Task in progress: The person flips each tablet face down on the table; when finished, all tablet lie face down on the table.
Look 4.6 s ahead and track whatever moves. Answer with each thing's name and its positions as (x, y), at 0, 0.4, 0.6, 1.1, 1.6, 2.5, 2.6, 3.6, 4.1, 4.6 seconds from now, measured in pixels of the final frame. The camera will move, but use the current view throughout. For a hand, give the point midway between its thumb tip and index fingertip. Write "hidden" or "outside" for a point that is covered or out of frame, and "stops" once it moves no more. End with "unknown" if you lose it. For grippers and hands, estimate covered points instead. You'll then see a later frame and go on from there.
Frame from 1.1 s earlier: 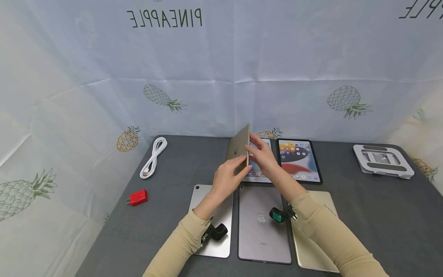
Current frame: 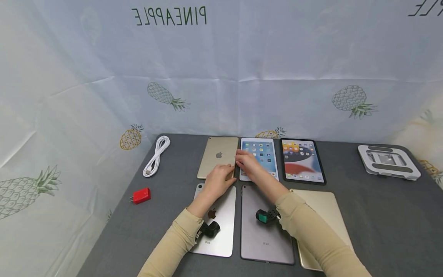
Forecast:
gold tablet with white bezel: (258, 158) (258, 158) (258, 158) (258, 158) (259, 159) (259, 159) (259, 159) (256, 155) (256, 154) (248, 152)
left hand: (235, 174) (235, 174) (235, 176) (241, 169) (243, 169) (241, 168) (240, 167) (244, 165) (246, 160) (246, 155)
right hand: (236, 154) (236, 153) (236, 153) (257, 148) (278, 160) (277, 167) (276, 167) (241, 145) (243, 141) (246, 135)

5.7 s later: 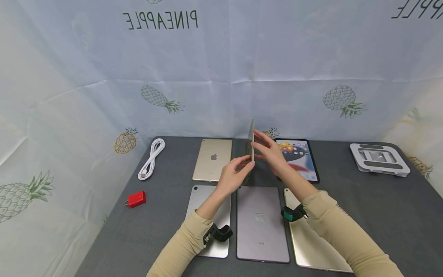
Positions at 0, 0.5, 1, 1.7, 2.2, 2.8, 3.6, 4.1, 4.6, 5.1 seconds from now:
gold tablet with white bezel: (251, 148) (253, 149) (259, 153) (256, 159) stops
left hand: (252, 160) (254, 166) (252, 178) (247, 179) (245, 178) (246, 182) (258, 177) (279, 174) (280, 169) (280, 169)
right hand: (253, 136) (259, 137) (270, 142) (274, 156) (271, 161) (269, 162) (284, 165) (319, 170) (318, 175) (319, 176)

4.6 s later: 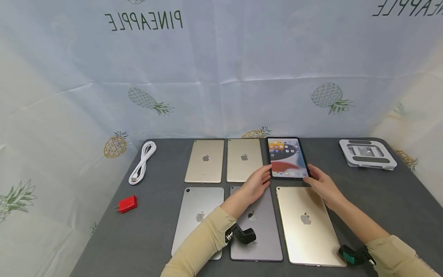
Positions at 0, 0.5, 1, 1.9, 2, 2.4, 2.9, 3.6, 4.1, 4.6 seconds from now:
dark gray tablet with black bezel: (287, 158) (287, 157) (285, 158) (284, 157) (283, 155) (279, 153) (273, 150) (276, 148) (289, 149) (292, 154)
left hand: (271, 167) (271, 168) (274, 168) (275, 171) (274, 169) (272, 161) (272, 155) (279, 156) (284, 170) (282, 173)
right hand: (309, 172) (309, 173) (296, 168) (269, 153) (269, 151) (268, 144) (269, 138) (278, 136) (300, 137) (311, 147)

